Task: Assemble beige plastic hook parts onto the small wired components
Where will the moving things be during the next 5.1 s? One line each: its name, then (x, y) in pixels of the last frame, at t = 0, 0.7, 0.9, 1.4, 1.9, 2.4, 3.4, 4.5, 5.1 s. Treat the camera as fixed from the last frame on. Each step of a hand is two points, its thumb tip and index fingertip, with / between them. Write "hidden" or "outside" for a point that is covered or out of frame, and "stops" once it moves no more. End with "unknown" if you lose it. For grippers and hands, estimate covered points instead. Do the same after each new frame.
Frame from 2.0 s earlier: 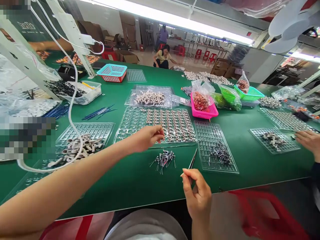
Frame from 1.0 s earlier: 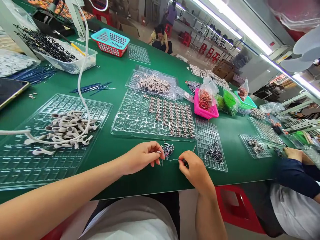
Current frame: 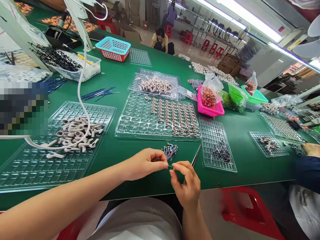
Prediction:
small wired component: (171, 166) (171, 167) (171, 169) (173, 167) (176, 168) (176, 169) (176, 161) stops
left hand: (171, 165)/(164, 170) (172, 163)/(167, 170) (173, 168)/(166, 172) (174, 167)/(166, 170) (176, 169)/(168, 172) (174, 170)/(169, 173) (168, 162)/(172, 162) (169, 162)/(174, 157) (169, 162)/(173, 156)
right hand: (174, 172)/(174, 167) (175, 172)/(173, 168) (175, 173)/(173, 168) (178, 172)/(176, 170) (179, 172)/(178, 171) (179, 173)/(178, 172) (180, 169)/(178, 166) stops

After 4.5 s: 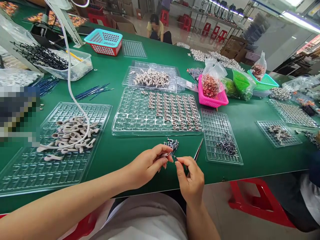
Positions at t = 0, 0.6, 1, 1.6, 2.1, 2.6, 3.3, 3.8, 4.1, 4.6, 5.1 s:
beige plastic hook part: (165, 155) (165, 155) (164, 155) (166, 155) (168, 158) (170, 161) (171, 164) (171, 164) (171, 164) (174, 161) (147, 153)
left hand: (168, 159)/(173, 153) (168, 159)/(173, 152) (168, 158)/(169, 156) (169, 157)/(170, 154) (167, 160)/(171, 157) (170, 164)/(173, 163) (170, 165)/(174, 163) (169, 166)/(174, 164) (170, 166)/(174, 164) (170, 166)/(172, 160) (137, 151)/(143, 151)
right hand: (179, 164)/(177, 162) (179, 163)/(177, 162) (178, 165)/(176, 162) (177, 165)/(176, 163) (176, 165)/(174, 163) (176, 166)/(174, 161) (177, 168)/(175, 165) (176, 168)/(175, 166) (176, 168)/(174, 166) (180, 165)/(178, 168) (174, 170)/(174, 166)

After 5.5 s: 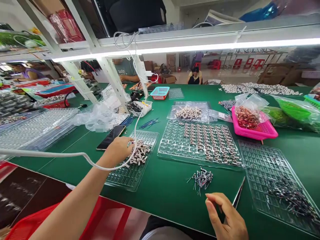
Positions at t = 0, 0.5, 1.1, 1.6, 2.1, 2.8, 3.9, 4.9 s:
small wired component: hidden hidden hidden hidden (211, 185) (204, 191) (208, 193) (210, 190)
left hand: (135, 142)/(135, 142) (186, 134)/(184, 132) (192, 142)/(189, 145) (200, 178)/(201, 178) (199, 176)/(198, 176) (204, 190)/(196, 195) (205, 187)/(199, 193) (200, 184)/(202, 187)
right hand: (209, 204)/(207, 199) (210, 202)/(207, 200) (219, 201)/(216, 196) (220, 187)/(212, 182) (219, 187)/(215, 188) (210, 200)/(206, 194) (214, 201)/(212, 203) (216, 200)/(214, 202)

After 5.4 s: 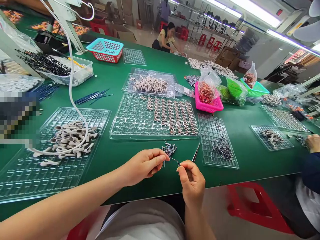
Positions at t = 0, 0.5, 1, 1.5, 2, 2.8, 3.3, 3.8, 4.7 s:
beige plastic hook part: hidden (165, 155) (165, 155) (166, 160) (167, 162) (170, 165) (170, 166) (170, 167) (172, 165)
left hand: (169, 156)/(168, 162) (167, 155)/(171, 155) (168, 156)/(172, 156) (167, 161)/(173, 157) (165, 163)/(172, 162) (166, 166)/(174, 164) (166, 168)/(175, 164) (166, 168)/(176, 165) (169, 170)/(172, 160)
right hand: (180, 168)/(179, 168) (179, 168)/(177, 168) (178, 167)/(176, 169) (175, 168)/(173, 169) (174, 168)/(172, 170) (174, 170)/(172, 169) (175, 171)/(173, 170) (174, 171)/(173, 170) (179, 170)/(178, 174)

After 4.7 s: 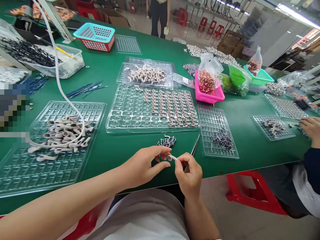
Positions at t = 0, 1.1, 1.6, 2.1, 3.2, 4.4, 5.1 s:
beige plastic hook part: (172, 157) (42, 123) hidden hidden hidden hidden hidden
small wired component: hidden hidden hidden hidden (171, 151) (167, 159) (167, 159)
left hand: (168, 162)/(172, 152) (56, 118)/(61, 116) (142, 88)/(140, 83) (145, 87)/(141, 83) (161, 145)/(160, 145) (167, 159)/(160, 165) (168, 155)/(161, 161)

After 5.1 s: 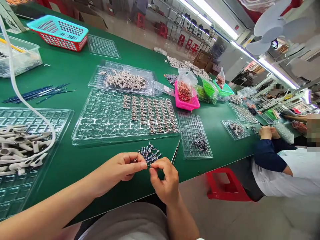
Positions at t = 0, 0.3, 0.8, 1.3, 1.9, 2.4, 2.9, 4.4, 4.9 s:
beige plastic hook part: hidden hidden hidden hidden (142, 158) (144, 160) (144, 160) (150, 165) (150, 167)
small wired component: (149, 167) (151, 166) (154, 166) (154, 165) (156, 163) (156, 162) (156, 161) hidden hidden
left hand: (149, 162)/(142, 170) (151, 164)/(144, 169) (151, 166)/(146, 169) (151, 165)/(147, 168) (145, 161)/(150, 161) (145, 161)/(152, 160) (145, 163)/(152, 160) (150, 168)/(151, 165) (150, 171)/(152, 167)
right hand: (153, 170)/(151, 169) (156, 169)/(154, 170) (158, 168)/(156, 170) (158, 169)/(157, 170) (160, 167)/(158, 168) (159, 166)/(157, 169) (159, 165)/(158, 167) (155, 169)/(153, 166) (155, 171)/(153, 168)

